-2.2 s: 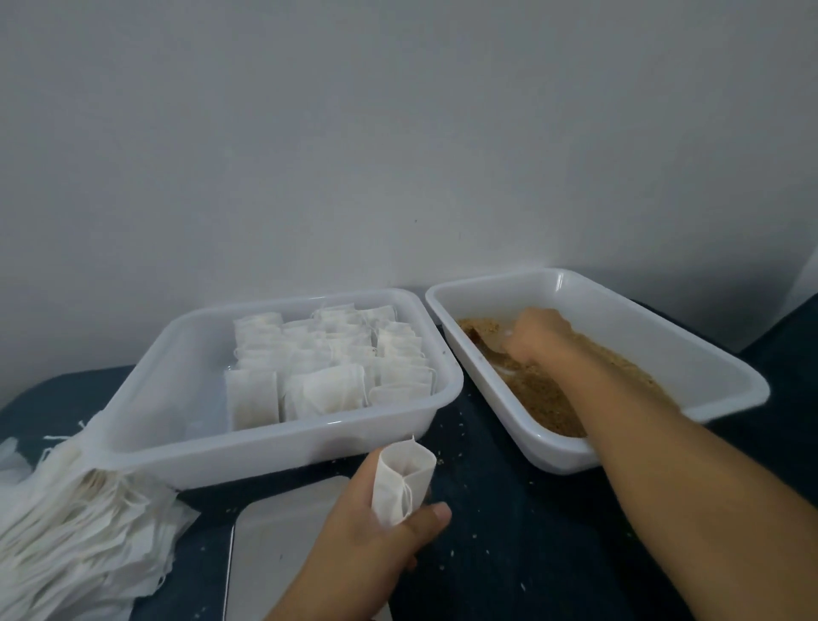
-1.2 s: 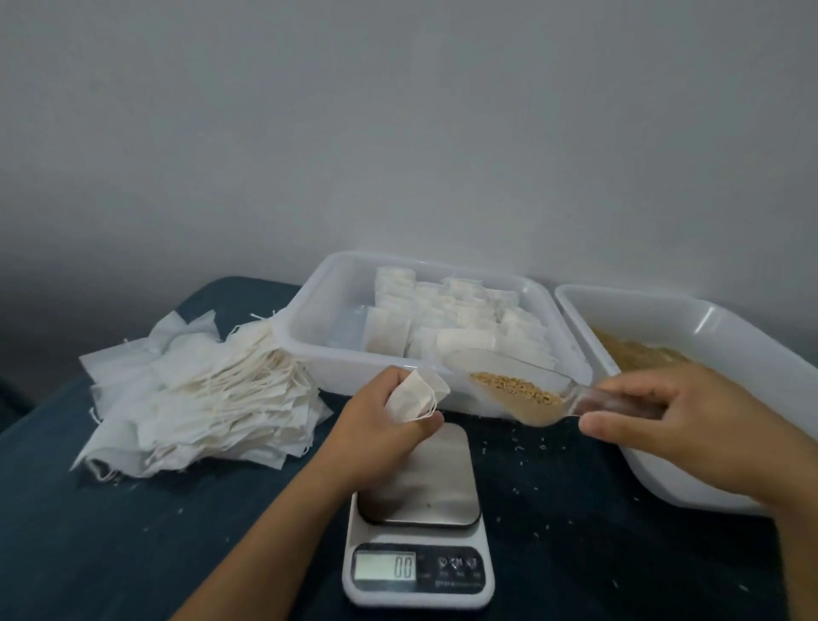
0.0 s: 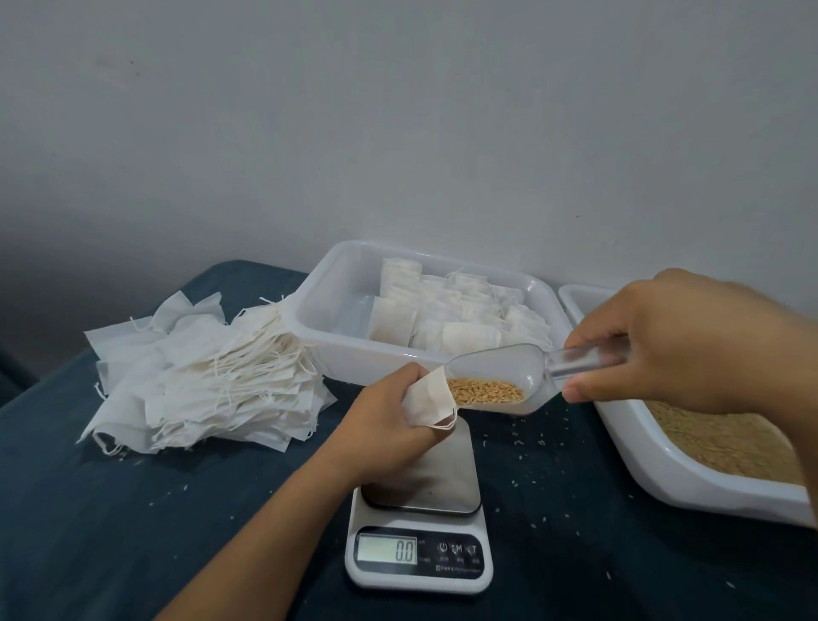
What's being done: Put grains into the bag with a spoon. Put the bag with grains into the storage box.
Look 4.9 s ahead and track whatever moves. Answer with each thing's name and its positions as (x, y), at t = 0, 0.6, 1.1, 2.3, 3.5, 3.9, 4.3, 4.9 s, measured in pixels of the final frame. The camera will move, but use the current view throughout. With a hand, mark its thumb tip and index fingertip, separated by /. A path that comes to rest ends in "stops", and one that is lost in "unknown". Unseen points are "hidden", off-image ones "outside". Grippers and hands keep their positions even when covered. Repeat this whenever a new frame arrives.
clear plastic scoop: (521, 376) (519, 359) (497, 309) (539, 303) (495, 331) (513, 332) (479, 351) (474, 347)
small white drawstring bag: (429, 401) (426, 392) (419, 379) (465, 399) (432, 439) stops
left hand: (454, 417)/(438, 398) (451, 409)/(437, 391) (457, 407)/(464, 391) (470, 395)/(487, 391) (394, 382)/(392, 369) (373, 368)/(372, 368) (387, 376)/(384, 376) (421, 408)/(422, 389)
right hand: (548, 388)/(565, 365) (564, 365)/(565, 336) (485, 397)/(496, 377) (498, 380)/(527, 399) (482, 394)/(496, 406) (503, 383)/(508, 394) (471, 407)/(489, 419) (465, 407)/(481, 418)

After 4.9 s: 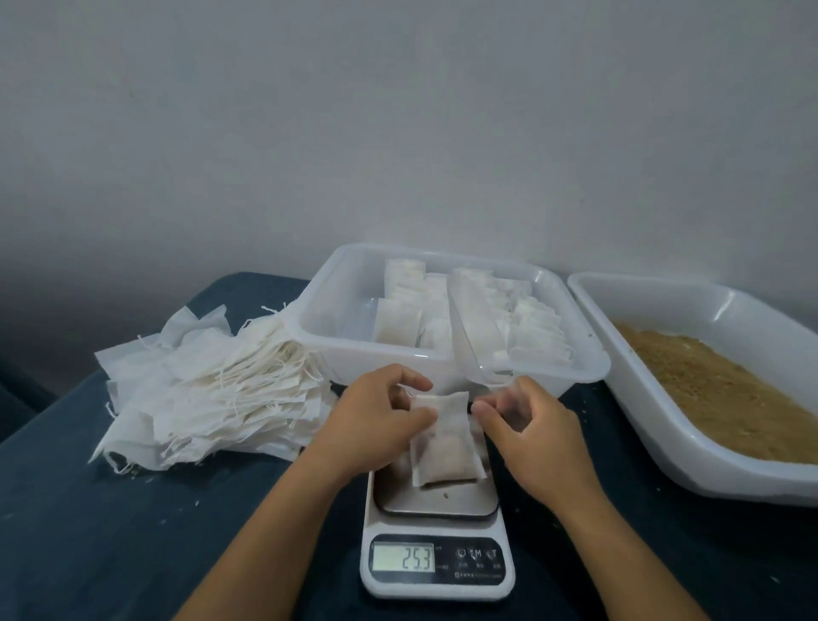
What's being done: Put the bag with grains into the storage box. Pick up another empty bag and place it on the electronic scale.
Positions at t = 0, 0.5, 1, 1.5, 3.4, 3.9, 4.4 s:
clear plastic scoop: (481, 343) (576, 314) (572, 313) (559, 313) hidden hidden hidden
small white drawstring bag: (445, 439) (427, 306) (417, 329) (405, 328) stops
small white drawstring bag: hidden hidden hidden hidden hidden (230, 344) (245, 315)
left hand: (430, 410)/(430, 390) (418, 268)/(429, 245) (401, 306)/(410, 312) (386, 307)/(390, 313) unknown
right hand: (476, 406)/(493, 416) (535, 366)/(549, 381) (534, 370)/(550, 393) (528, 373)/(545, 394) unknown

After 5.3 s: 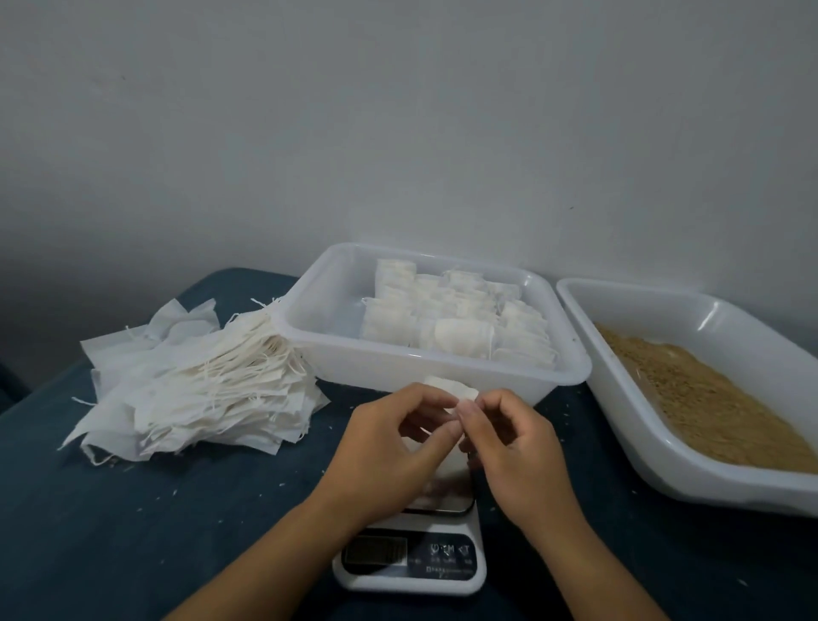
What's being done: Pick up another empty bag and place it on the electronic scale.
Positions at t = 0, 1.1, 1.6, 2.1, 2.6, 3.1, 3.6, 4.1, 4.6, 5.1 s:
small white drawstring bag: (446, 405) (435, 420) (427, 430) (447, 433) (477, 433) (479, 404) (473, 405) (457, 442) (479, 397) (475, 391)
left hand: (458, 421)/(461, 405) (425, 409)/(416, 400) (420, 418)/(417, 400) (457, 425)/(454, 376) (492, 471)/(506, 460) (491, 442)/(491, 411) (489, 445)/(494, 413) (484, 487)/(500, 474) (502, 446)/(503, 422) (502, 438)/(511, 390)
right hand: (462, 402)/(458, 419) (437, 449)/(438, 423) (435, 454)/(435, 455) (451, 437)/(451, 437) (506, 421)/(491, 424) (610, 334)/(585, 332) (493, 416)/(492, 405) (460, 453)/(485, 470) (664, 333)/(669, 344) (655, 403)/(658, 399)

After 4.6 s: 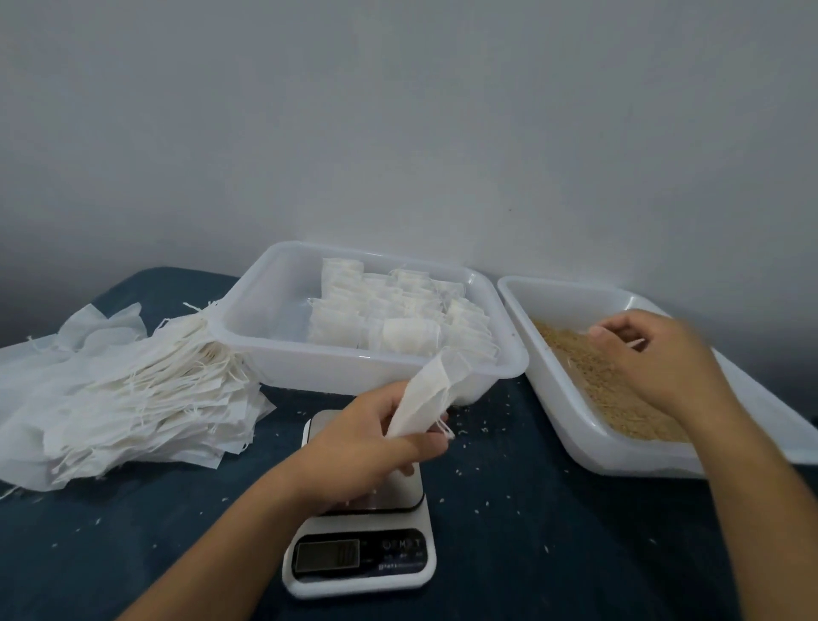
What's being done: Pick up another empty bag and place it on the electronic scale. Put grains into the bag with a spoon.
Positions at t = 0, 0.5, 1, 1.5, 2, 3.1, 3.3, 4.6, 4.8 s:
clear plastic scoop: hidden (571, 372) (589, 380) (575, 359) (552, 341) (504, 382) (498, 385) (502, 335) (593, 337)
small white drawstring bag: (426, 397) (421, 391) (410, 398) (418, 403) (418, 409) (390, 394) (396, 397) (399, 399) (401, 403)
left hand: (448, 442)/(448, 420) (447, 436)/(455, 389) (451, 433)/(452, 382) (451, 434)/(452, 401) (456, 435)/(444, 419) (409, 407)/(398, 398) (413, 413)/(396, 404) (418, 413)/(408, 403) (421, 415)/(409, 407)
right hand: (588, 328)/(592, 337) (582, 390)/(585, 386) (605, 385)/(617, 382) (577, 360)/(595, 367) (548, 342)/(555, 337) (565, 412)/(545, 380) (562, 411)/(539, 382) (559, 340)/(561, 319) (612, 336)/(632, 343)

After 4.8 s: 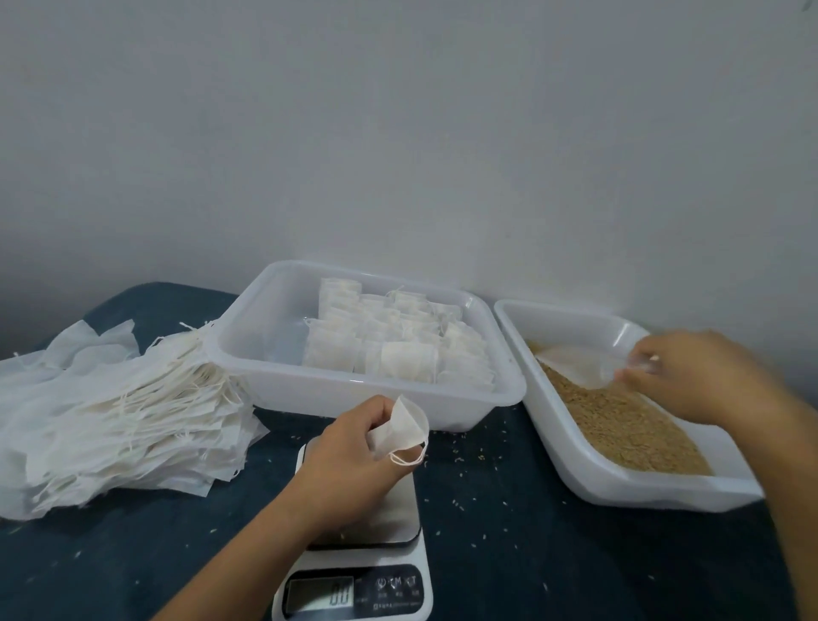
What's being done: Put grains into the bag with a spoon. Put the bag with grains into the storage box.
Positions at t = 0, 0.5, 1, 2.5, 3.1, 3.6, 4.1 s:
clear plastic scoop: (591, 366) (605, 423) (585, 376) (472, 382) (414, 325) (467, 308) (439, 334)
small white drawstring bag: (400, 431) (402, 429) (369, 433) (390, 429) (382, 451) (419, 435) (405, 432)
left hand: (421, 445)/(408, 436) (431, 444)/(420, 434) (397, 398)/(412, 394) (415, 440)/(400, 418) (421, 452)/(440, 427) (412, 424)/(428, 417) (398, 410)/(410, 411)
right hand: (611, 367)/(629, 374) (628, 417)/(653, 423) (600, 385)/(604, 397) (529, 394)/(508, 363) (404, 425)/(444, 422) (440, 400)/(466, 410) (426, 418)/(456, 430)

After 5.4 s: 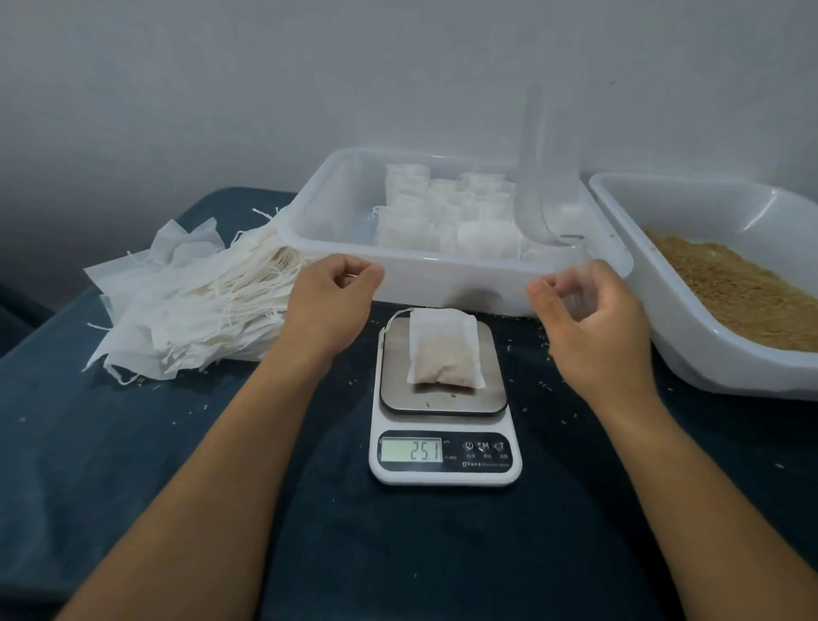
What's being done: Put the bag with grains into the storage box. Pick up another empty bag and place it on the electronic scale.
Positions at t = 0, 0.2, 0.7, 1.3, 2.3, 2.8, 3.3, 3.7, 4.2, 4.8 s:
clear plastic scoop: (551, 198) (562, 196) (494, 235) (481, 233) (634, 174) (636, 165) (561, 197) hidden hidden hidden
small white drawstring bag: (445, 350) (445, 350) (445, 350) (449, 334) (417, 235) (405, 240) (401, 234) stops
left hand: (375, 264)/(376, 276) (375, 268)/(376, 279) (401, 286)/(399, 294) (448, 305)/(438, 270) (413, 211)/(408, 219) (403, 225)/(400, 228) (389, 168)/(392, 150) unknown
right hand: (533, 276)/(551, 295) (544, 273)/(558, 292) (498, 313)/(525, 328) (465, 321)/(488, 322) (584, 252)/(586, 284) (582, 250)/(588, 285) (572, 264)/(592, 243) unknown

